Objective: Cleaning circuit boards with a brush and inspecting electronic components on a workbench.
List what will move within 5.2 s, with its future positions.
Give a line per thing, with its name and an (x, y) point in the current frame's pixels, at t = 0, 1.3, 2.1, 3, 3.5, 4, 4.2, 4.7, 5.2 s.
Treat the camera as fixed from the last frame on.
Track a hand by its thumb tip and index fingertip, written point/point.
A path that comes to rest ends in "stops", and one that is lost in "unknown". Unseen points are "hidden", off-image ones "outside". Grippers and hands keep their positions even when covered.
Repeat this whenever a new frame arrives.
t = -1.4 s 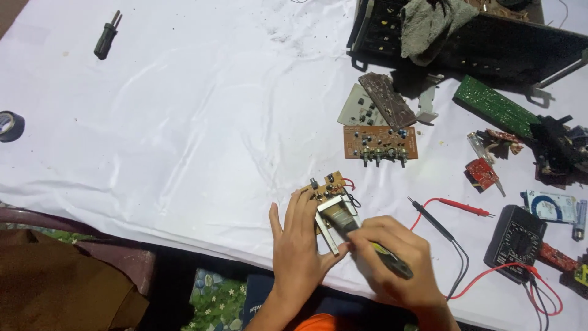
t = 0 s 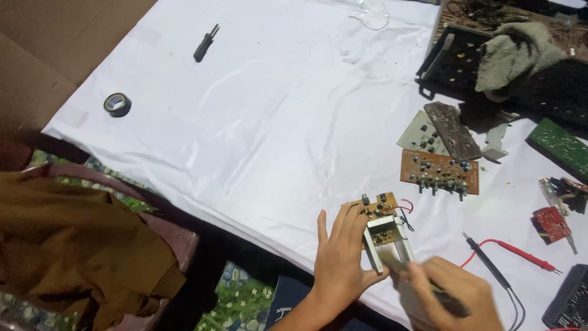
paintbrush with dark handle: (424, 287) (428, 272) (452, 294) (368, 173) (361, 153) (409, 161) (454, 187) (492, 229) (407, 272)
circuit board with U-shaped metal heatsink: (383, 229) (385, 229) (419, 236) (376, 142) (358, 127) (299, 118) stops
brown circuit board with knobs and blue capacitors: (439, 173) (439, 173) (439, 173) (439, 173) (439, 173) (439, 173) (424, 164) (435, 191) (365, 226)
left hand: (389, 273)/(368, 219) (398, 266)/(369, 215) (399, 263)/(373, 214) unknown
right hand: (412, 271)/(405, 283) (422, 260)/(411, 266) (444, 270)/(434, 266) (351, 160)/(353, 164) (343, 139)/(346, 153) (368, 159)/(379, 144) (413, 189)/(421, 162) (451, 215)/(443, 199) (369, 256)/(367, 240)

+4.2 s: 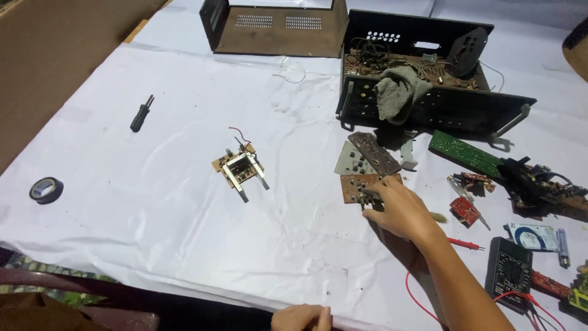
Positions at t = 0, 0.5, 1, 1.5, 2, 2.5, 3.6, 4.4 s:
paintbrush with dark handle: (397, 204) (430, 234) (373, 288) (409, 267) (373, 278) (394, 253) (391, 239) (393, 242)
brown circuit board with knobs and blue capacitors: (370, 188) (381, 211) (330, 254) (321, 259) stops
left hand: (325, 308)/(328, 319) (293, 280)/(314, 272) (307, 260)/(314, 273) (293, 265)/(303, 285) (295, 264)/(302, 287) (293, 261)/(298, 288) stops
right hand: (366, 212)/(367, 188) (398, 229)/(388, 216) (338, 282)/(333, 266) (418, 253)/(391, 261) (370, 271)/(363, 284) (399, 242)/(382, 243) (395, 226)/(378, 235) (396, 229)/(379, 236)

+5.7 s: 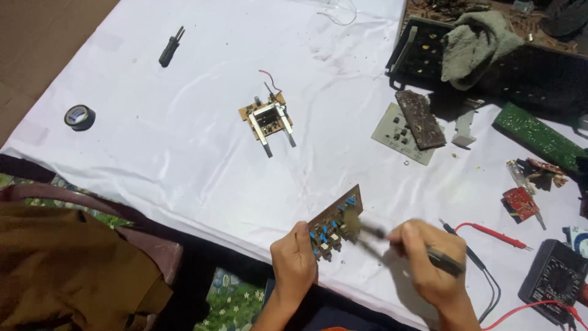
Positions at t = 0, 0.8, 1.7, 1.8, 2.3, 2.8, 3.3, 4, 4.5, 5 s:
paintbrush with dark handle: (404, 246) (398, 238) (387, 251) (393, 247) (385, 249) (377, 257) (388, 247) (389, 240) (376, 257) (389, 252)
right hand: (411, 225)/(390, 245) (405, 223)/(383, 232) (388, 234)/(370, 244) (398, 229)/(376, 237) (388, 236)/(369, 243) (375, 241)/(360, 255) (391, 232)/(371, 242) (388, 237)/(379, 242) (378, 251)/(371, 260) (393, 246)/(386, 259)

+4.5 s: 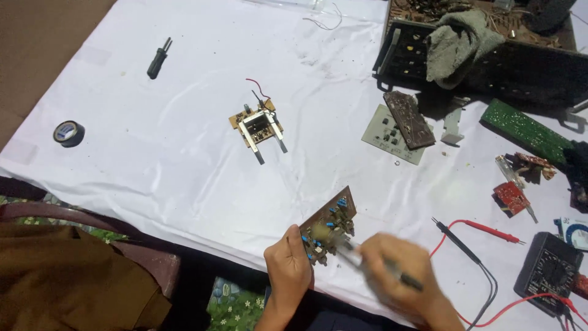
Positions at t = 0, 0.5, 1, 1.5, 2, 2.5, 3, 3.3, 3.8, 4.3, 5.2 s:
paintbrush with dark handle: (369, 259) (382, 254) (401, 235) (405, 224) (398, 224) (390, 232) (379, 240) stops
right hand: (371, 253)/(365, 262) (386, 247)/(380, 260) (401, 221)/(395, 236) (408, 209)/(395, 220) (397, 209)/(383, 220) (390, 222)/(380, 231) (375, 228)/(368, 237) (381, 227)/(372, 241) (373, 237)/(370, 242) (372, 236)/(371, 246) (373, 241)/(369, 252)

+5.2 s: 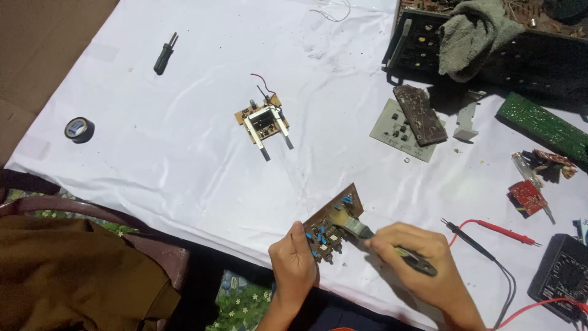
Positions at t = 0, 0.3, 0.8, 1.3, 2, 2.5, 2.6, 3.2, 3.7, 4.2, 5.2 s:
paintbrush with dark handle: (384, 245) (388, 245) (389, 249) (435, 248) (395, 245) (402, 249) (412, 244) (390, 240) (387, 235) stops
left hand: (298, 228)/(299, 258) (298, 229)/(301, 257) (299, 232)/(302, 257) (295, 224)/(298, 254) (289, 213)/(300, 250) (288, 213)/(297, 250) (289, 212)/(298, 249) (288, 205)/(296, 248) (289, 206)/(299, 247) (288, 206)/(302, 248) (289, 205)/(297, 246)
right hand: (377, 241)/(372, 252) (381, 240)/(369, 249) (380, 245)/(370, 250) (456, 223)/(423, 245) (349, 232)/(346, 222) (359, 238)/(356, 233) (370, 234)/(367, 227) (348, 234)/(340, 219) (350, 225)/(339, 217) (346, 222)/(339, 217) (363, 240)/(346, 227)

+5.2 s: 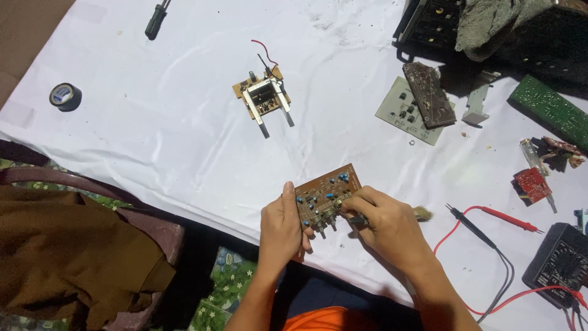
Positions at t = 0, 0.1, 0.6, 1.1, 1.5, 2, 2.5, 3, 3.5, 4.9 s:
paintbrush with dark handle: (390, 217) (390, 217) (385, 218) (393, 215) (391, 215) (399, 216) (400, 210) (407, 204) (468, 192) (436, 200)
brown circuit board with knobs and blue capacitors: (328, 196) (328, 196) (327, 196) (327, 198) (327, 199) (333, 198) (344, 195) (347, 189) (353, 185) (356, 187)
left hand: (289, 185)/(297, 227) (289, 185)/(296, 230) (288, 185)/(297, 231) (288, 187)/(308, 225) (289, 187)/(307, 224) (286, 189)/(296, 204) (351, 230)/(337, 176) (360, 230)/(348, 160) (335, 191)/(338, 174) (337, 188)/(342, 175)
right hand: (363, 224)/(347, 209) (360, 223)/(348, 212) (353, 225)/(352, 218) (343, 215)/(341, 199) (343, 215)/(343, 204) (355, 213)/(352, 198) (361, 209)/(353, 185) (367, 200)/(359, 180) (438, 175)/(429, 168) (389, 191)/(383, 179)

